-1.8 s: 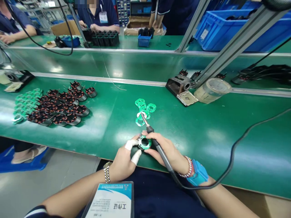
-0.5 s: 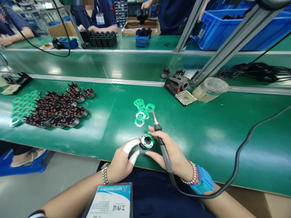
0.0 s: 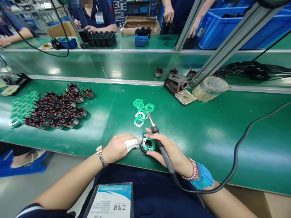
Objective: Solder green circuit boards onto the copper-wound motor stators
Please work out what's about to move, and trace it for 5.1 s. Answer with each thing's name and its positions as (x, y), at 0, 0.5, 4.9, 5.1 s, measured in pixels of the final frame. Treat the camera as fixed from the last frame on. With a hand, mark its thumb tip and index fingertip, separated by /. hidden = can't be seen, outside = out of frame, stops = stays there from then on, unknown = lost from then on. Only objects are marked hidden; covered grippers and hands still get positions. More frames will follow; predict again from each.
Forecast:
soldering iron: (162, 149) (160, 149) (177, 117) (176, 118)
stator with green circuit board: (147, 145) (147, 145) (125, 98) (125, 98)
bunch of copper-wound stators: (175, 73) (175, 73) (141, 36) (106, 55)
left hand: (136, 144)/(140, 144) (138, 142)/(139, 143) (128, 64)/(131, 59) (101, 82)/(108, 76)
right hand: (148, 149)/(148, 137) (147, 149)/(147, 138) (170, 123)/(166, 114) (169, 120)/(167, 114)

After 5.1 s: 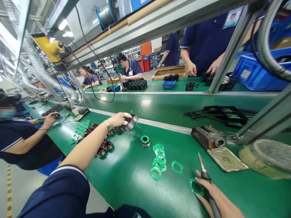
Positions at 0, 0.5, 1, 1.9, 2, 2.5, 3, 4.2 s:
soldering iron: (208, 189) (208, 197) outside outside outside outside outside outside
bunch of copper-wound stators: (130, 122) (116, 137) hidden hidden hidden hidden hidden hidden
copper-wound stator: hidden hidden (143, 196) (144, 211) (146, 215) (145, 201) stops
green ring circuit board: (197, 187) (195, 184) (169, 212) (162, 211) (160, 212) (165, 214) stops
left hand: (128, 124)/(134, 119) (117, 145)/(120, 139) (137, 206)/(143, 185) outside/(146, 199) outside/(149, 203) (146, 208)/(151, 196) (147, 207)/(152, 197) (146, 205)/(153, 196)
right hand: (197, 188)/(193, 176) (195, 194)/(193, 179) outside/(165, 205) outside/(160, 217) outside outside outside (248, 213)/(243, 200)

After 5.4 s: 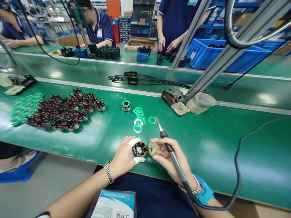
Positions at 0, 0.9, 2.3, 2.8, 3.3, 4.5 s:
soldering iron: (172, 154) (155, 152) (156, 154) (156, 155) (164, 160) (154, 158)
green ring circuit board: (154, 149) (144, 150) (142, 148) stops
left hand: (143, 158)/(142, 141) (139, 155)/(141, 141) (142, 156)/(143, 140) (143, 155)/(143, 141) (132, 154)/(136, 140) (141, 142)/(139, 144)
right hand: (154, 155)/(160, 142) (139, 154)/(142, 141) (142, 154)/(144, 142) (143, 154)/(145, 144) (149, 156)/(152, 147) (146, 151)/(142, 147)

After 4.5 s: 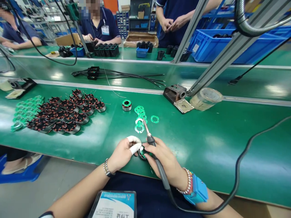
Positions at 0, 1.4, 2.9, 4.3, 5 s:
soldering iron: (157, 160) (178, 162) (181, 167) (160, 157) (157, 162)
left hand: (143, 144)/(141, 146) (144, 146)/(140, 147) (143, 151)/(139, 154) (138, 157)/(142, 156) (142, 153)/(139, 154)
right hand: (148, 153)/(144, 149) (164, 156)/(158, 151) (167, 160)/(160, 152) (149, 156)/(144, 149) (148, 153)/(142, 151)

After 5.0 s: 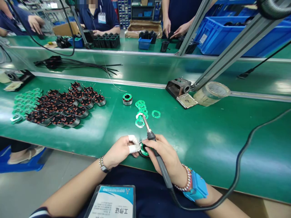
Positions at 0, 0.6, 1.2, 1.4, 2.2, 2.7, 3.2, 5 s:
soldering iron: (158, 157) (154, 155) (159, 151) (158, 150) (179, 166) (178, 173) (177, 178) (152, 144)
right hand: (149, 148)/(143, 145) (147, 145)/(140, 143) (147, 145)/(144, 140) (145, 145)/(143, 139) (165, 158)/(159, 151) (166, 163)/(157, 160) (165, 166)/(156, 163) (139, 157)/(143, 140)

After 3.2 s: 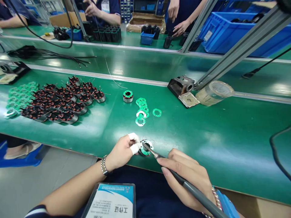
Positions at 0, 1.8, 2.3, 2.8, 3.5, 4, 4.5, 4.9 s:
soldering iron: (180, 179) (152, 144) (151, 145) (160, 149) (161, 152) (160, 151) (165, 152) (163, 153)
copper-wound stator: (145, 148) (150, 149) (148, 149) (153, 151) (148, 147) (148, 144) (149, 147) (148, 145)
green ring circuit board: (146, 147) (151, 149) (149, 148) (154, 150) (149, 146) stops
right hand: (166, 166)/(158, 164) (138, 156)/(143, 139) (136, 152)/(142, 137) (145, 155)/(149, 140) (148, 149)/(149, 138) (146, 148)/(147, 138) (150, 150)/(151, 139) (150, 148)/(150, 138)

